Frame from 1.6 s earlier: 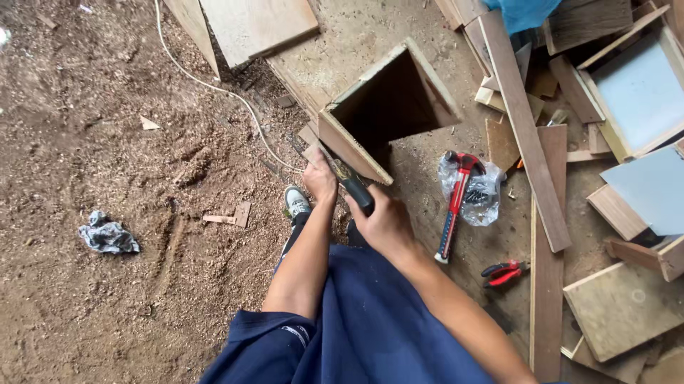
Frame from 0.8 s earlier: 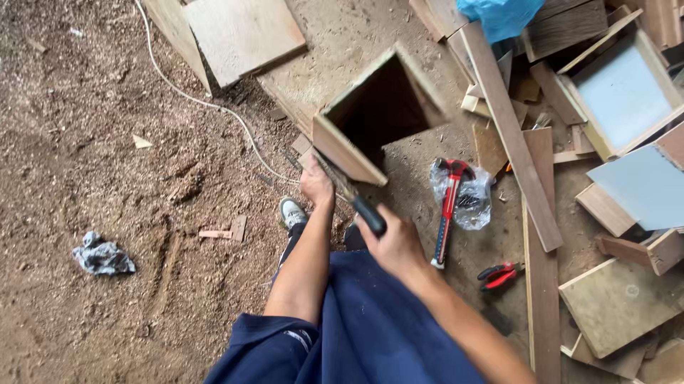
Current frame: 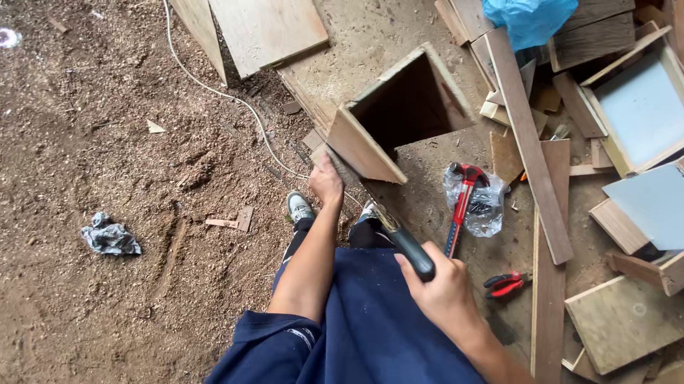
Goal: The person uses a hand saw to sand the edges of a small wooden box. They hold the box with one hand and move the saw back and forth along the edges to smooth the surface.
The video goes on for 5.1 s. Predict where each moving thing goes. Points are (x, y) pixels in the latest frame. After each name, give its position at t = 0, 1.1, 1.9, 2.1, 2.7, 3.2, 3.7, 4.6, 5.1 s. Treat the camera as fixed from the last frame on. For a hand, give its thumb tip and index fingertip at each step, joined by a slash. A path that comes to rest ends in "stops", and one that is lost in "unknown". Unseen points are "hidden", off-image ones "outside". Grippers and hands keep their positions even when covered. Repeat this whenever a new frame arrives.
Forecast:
hand saw with black handle: (383, 215) (364, 201) (382, 219) (377, 205) (362, 185) (381, 214) (377, 211) (386, 219) (380, 217)
open-sided plywood box: (393, 115) (385, 117) (390, 112) (393, 113) (398, 114) (405, 128) (379, 108) (386, 116) (377, 116)
right hand: (397, 255)/(411, 260) (381, 240)/(395, 246) (403, 258)/(417, 266) (399, 240)/(407, 240) (375, 221)/(386, 223) (401, 256)/(417, 266) (395, 252)/(412, 258) (408, 259)/(422, 264) (396, 258)/(410, 262)

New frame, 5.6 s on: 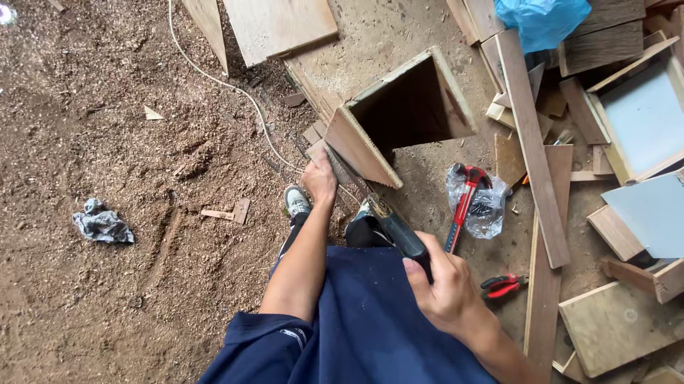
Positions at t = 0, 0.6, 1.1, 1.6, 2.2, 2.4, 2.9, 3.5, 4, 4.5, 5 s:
hand saw with black handle: (379, 208) (359, 182) (369, 188) (376, 189) (358, 180) (359, 180) (353, 182) (378, 194) (361, 182) (376, 193) (354, 179)
open-sided plywood box: (393, 116) (411, 132) (408, 128) (396, 120) (371, 124) (372, 125) (366, 129) (375, 130) (387, 138) (390, 121) (396, 131)
left hand: (321, 150)/(326, 174) (330, 151)/(333, 167) (323, 152)/(314, 157) (330, 151)/(315, 145) (316, 144)/(324, 156) (316, 146)/(323, 161) (314, 145)/(325, 157) stops
right hand: (405, 254)/(409, 233) (374, 220)/(382, 214) (386, 223)/(396, 221) (386, 214)/(399, 215) (359, 203)/(372, 203) (360, 205)/(373, 206) (358, 215)/(370, 213) (389, 225)/(394, 216) (369, 219)/(381, 216) (382, 233)/(401, 233) (360, 213)/(373, 209)

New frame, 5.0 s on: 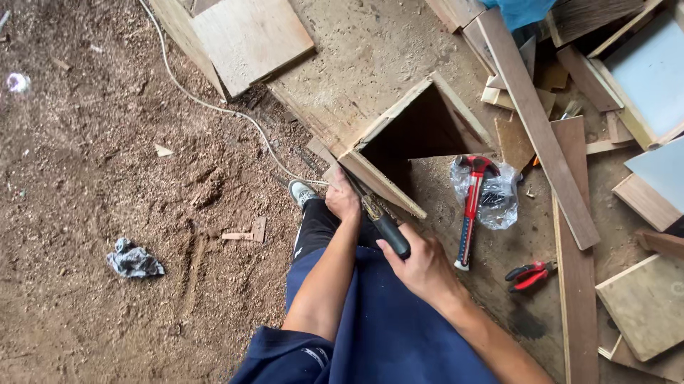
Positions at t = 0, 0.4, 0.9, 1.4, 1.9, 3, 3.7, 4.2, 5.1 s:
hand saw with black handle: (371, 207) (387, 225) (365, 208) (361, 201) (391, 236) (392, 221) (380, 217) stops
open-sided plywood box: (408, 142) (394, 133) (384, 127) (377, 121) (382, 122) (401, 130) (398, 119) (395, 120) (394, 125)
left hand: (339, 170)/(344, 179) (331, 168)/(338, 185) (326, 166)/(333, 175) (325, 164)/(334, 177) (323, 164)/(331, 170) (331, 167)/(341, 179) (331, 165)/(338, 176) (332, 167)/(336, 174) (328, 164)/(339, 185)
right hand: (381, 241)/(394, 235) (402, 265)/(418, 260) (371, 239)/(388, 239) (370, 233)/(385, 232) (405, 274)/(413, 264) (410, 258)/(410, 246) (394, 264)/(408, 253) (387, 254)/(404, 253) (392, 257)/(408, 246)

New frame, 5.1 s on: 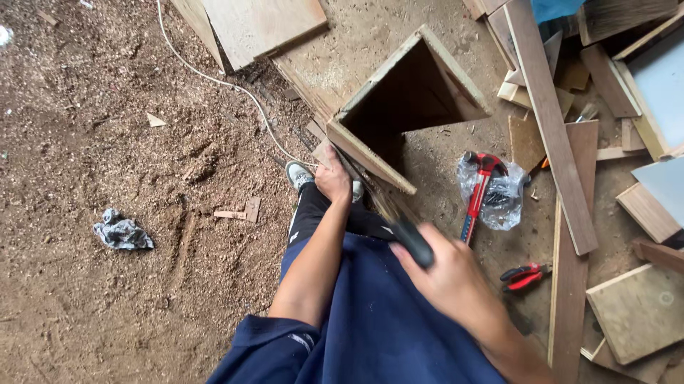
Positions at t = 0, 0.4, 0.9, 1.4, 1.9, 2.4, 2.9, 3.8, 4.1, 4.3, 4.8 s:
hand saw with black handle: (385, 208) (364, 190) (383, 203) (386, 223) (390, 212) (378, 196) (364, 196) (389, 205) (394, 209) (397, 221) (385, 215)
open-sided plywood box: (400, 108) (408, 121) (414, 117) (403, 109) (403, 110) (405, 98) (403, 115) (397, 103) (395, 106) (398, 105) (383, 110)
right hand: (394, 247)/(410, 237) (373, 228)/(390, 223) (399, 240)/(409, 242) (398, 272)/(420, 265) (406, 247)/(421, 246) (384, 235)/(399, 230) (372, 232)/(389, 228) (406, 239)/(416, 241) (409, 251)/(428, 251) (412, 266)/(432, 263) (403, 254)/(414, 250)

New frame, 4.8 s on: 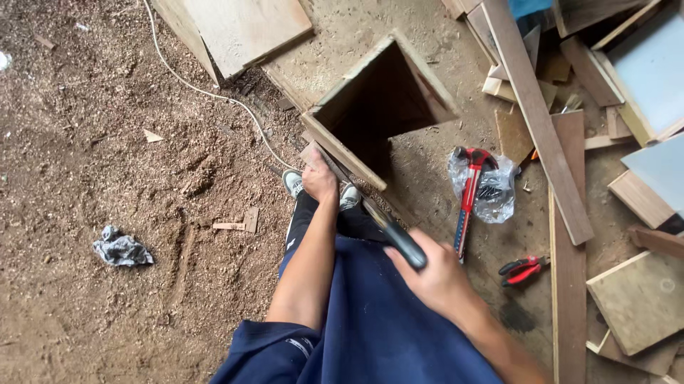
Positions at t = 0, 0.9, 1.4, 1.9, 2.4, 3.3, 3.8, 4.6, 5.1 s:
hand saw with black handle: (374, 211) (370, 198) (375, 209) (383, 221) (372, 204) (343, 174) (367, 211) (343, 176) (337, 175)
open-sided plywood box: (373, 108) (368, 81) (357, 88) (372, 89) (374, 91) (366, 84) (370, 84) (374, 86) (364, 93)
right hand: (393, 250)/(404, 245) (381, 236)/(394, 231) (388, 246)/(404, 245) (399, 262)/(414, 257) (383, 239)/(393, 230) (350, 206)/(363, 200) (379, 246)/(388, 235) (348, 201)/(364, 198) (349, 208)/(360, 199)

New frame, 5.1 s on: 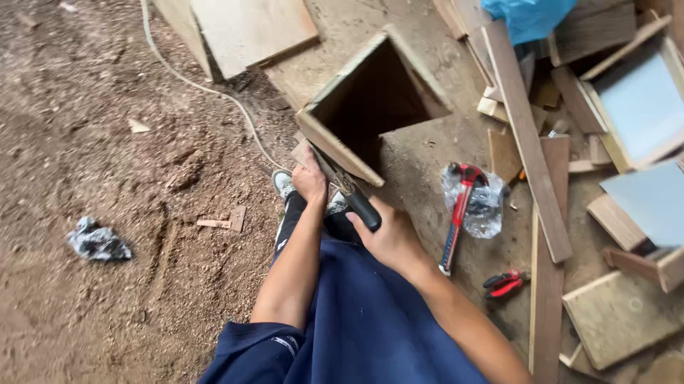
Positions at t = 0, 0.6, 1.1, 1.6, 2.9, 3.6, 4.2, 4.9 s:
hand saw with black handle: (343, 182) (344, 180) (350, 191) (374, 220) (347, 191) (349, 197) (355, 205) (376, 227)
right hand: (353, 215)/(364, 207) (349, 212)/(366, 209) (357, 221)/(370, 221) (380, 254)/(386, 243) (351, 221)/(364, 220) (359, 230)/(368, 229) (367, 238)/(375, 232) (387, 266)/(398, 260)

